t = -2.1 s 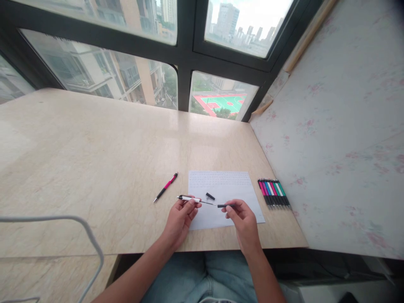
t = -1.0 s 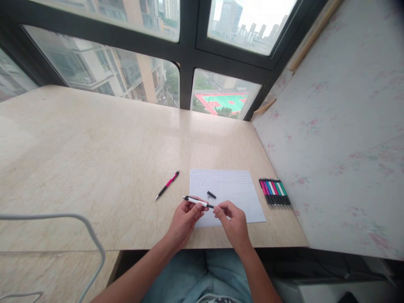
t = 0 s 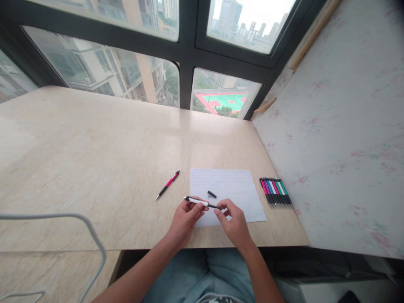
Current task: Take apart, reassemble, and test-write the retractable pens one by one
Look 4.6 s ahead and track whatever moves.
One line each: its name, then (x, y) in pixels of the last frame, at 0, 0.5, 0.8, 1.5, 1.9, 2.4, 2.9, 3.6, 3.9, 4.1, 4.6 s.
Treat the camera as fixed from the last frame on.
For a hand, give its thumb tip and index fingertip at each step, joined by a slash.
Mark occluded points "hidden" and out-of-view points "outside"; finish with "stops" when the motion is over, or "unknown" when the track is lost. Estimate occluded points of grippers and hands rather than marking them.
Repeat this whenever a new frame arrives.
black inner pen barrel: (215, 207) (214, 207) (213, 207) (206, 199) (207, 200) hidden hidden hidden hidden hidden hidden
black pen grip sleeve: (212, 194) (212, 194) (212, 194) (218, 194) (219, 201) (210, 202) (208, 199) (208, 199) (210, 201) (210, 201) (214, 205)
silver pen tip cone: (210, 197) (210, 197) (210, 197) (210, 197) (210, 197) (210, 197) (213, 198) (218, 200) (218, 202) (218, 202) (221, 206)
left hand: (203, 204)/(201, 200) (203, 204)/(202, 201) (204, 204)/(201, 201) (195, 197)/(194, 194) (197, 198)/(196, 195) (200, 202)/(198, 198) (197, 199)/(195, 196) (198, 199)/(195, 196) (199, 200)/(197, 197) (200, 201)/(197, 198) (204, 205)/(201, 201)
right hand: (216, 208)/(215, 211) (219, 207)/(215, 213) (218, 205)/(216, 211) (221, 197)/(218, 195) (222, 204)/(218, 202) (216, 203)/(213, 198) (214, 196)/(211, 197) (221, 202)/(219, 200) (219, 203)/(217, 201) (218, 204)/(216, 202) (221, 200)/(219, 201)

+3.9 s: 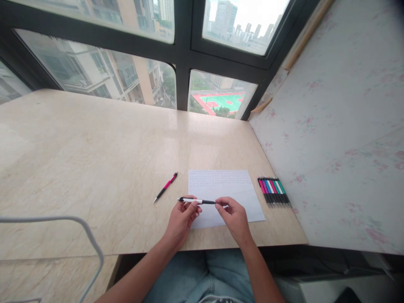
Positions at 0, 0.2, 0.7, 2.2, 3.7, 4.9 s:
left hand: (198, 202)/(195, 199) (199, 203)/(196, 199) (202, 206)/(200, 203) (202, 206)/(201, 202) (202, 206)/(200, 201) (206, 209)/(204, 214)
right hand: (218, 204)/(216, 203) (217, 205)/(215, 203) (220, 201)/(217, 203) (220, 203)/(220, 219) (220, 204)/(219, 219) (209, 215)/(206, 211)

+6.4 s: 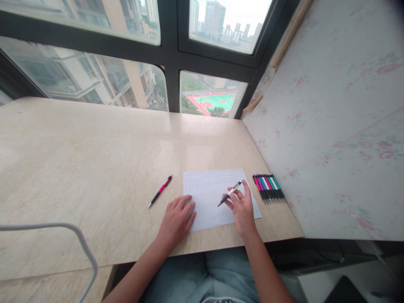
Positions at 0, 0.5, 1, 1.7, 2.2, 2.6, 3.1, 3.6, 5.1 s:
white retractable pen: (230, 194) (230, 191) (231, 190) (230, 191) (233, 189) (237, 188) (226, 187) stops
right hand: (232, 193)/(243, 180) (230, 193)/(242, 179) (230, 192)/(242, 179) (231, 191)/(243, 179) (235, 189)/(247, 179) (235, 180)/(235, 191) (215, 181)/(213, 184) (216, 180)/(219, 190) (217, 179)/(220, 190)

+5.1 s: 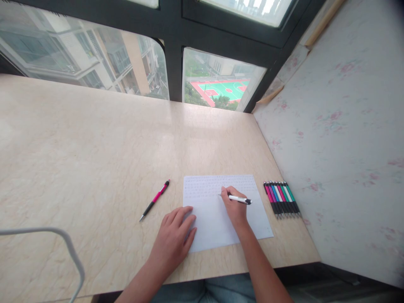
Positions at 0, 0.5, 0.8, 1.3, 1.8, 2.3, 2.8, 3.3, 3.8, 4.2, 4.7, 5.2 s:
white retractable pen: (235, 198) (235, 198) (247, 197) (240, 210) (245, 223) (246, 223) (239, 217) (246, 211) (271, 200) (272, 200) (273, 199) (273, 205)
left hand: (192, 228)/(196, 220) (192, 228)/(196, 221) (191, 228)/(196, 221) (192, 227)/(196, 221) (193, 228)/(197, 221) (193, 228)/(196, 221) (193, 228)/(196, 221) (193, 228)/(196, 220) (193, 227)/(196, 221) (194, 227)/(196, 221) (195, 227)/(196, 219) (161, 208)/(162, 199)
right hand: (223, 189)/(226, 202) (225, 189)/(228, 202) (237, 185)/(231, 193) (231, 204)/(242, 186) (237, 216)/(249, 192) (234, 217)/(249, 194) (240, 219)/(239, 219) (249, 218)/(247, 217) (272, 205)/(270, 205) (272, 205)/(271, 203) (273, 204)/(271, 200) (227, 218)/(221, 218)

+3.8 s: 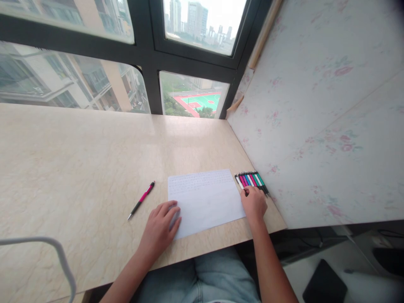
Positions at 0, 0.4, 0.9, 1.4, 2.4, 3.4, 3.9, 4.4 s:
pink retractable pen: (142, 199) (142, 199) (142, 199) (142, 199) (173, 211) (172, 220) stops
left hand: (177, 218)/(180, 213) (178, 218)/(180, 213) (179, 218)/(180, 212) (146, 204)/(147, 197) (175, 214)/(174, 210) (182, 222)/(182, 219) (179, 219)/(180, 215) (180, 220)/(180, 213)
right hand: (244, 191)/(244, 191) (245, 191)/(244, 190) (244, 189)/(244, 187) (207, 207)/(202, 207) (192, 213)/(190, 224) (193, 221)/(192, 230) (194, 215)/(192, 227) (194, 214)/(192, 226)

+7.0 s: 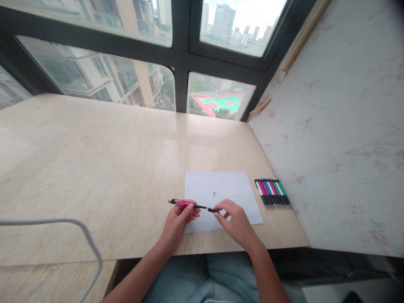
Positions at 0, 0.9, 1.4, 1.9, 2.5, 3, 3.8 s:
pink retractable pen: (187, 204) (189, 206) (193, 207) (195, 209) (196, 211) stops
black pen grip sleeve: (214, 210) (216, 195) stops
left hand: (193, 204)/(194, 203) (195, 206)/(195, 205) (195, 207)/(197, 207) (199, 210)/(201, 210) stops
right hand: (219, 214)/(213, 212) (214, 204)/(210, 211) (213, 209)/(210, 218) (212, 213)/(208, 217) (212, 212)/(211, 221) (211, 217)/(211, 209) (216, 210)/(214, 217)

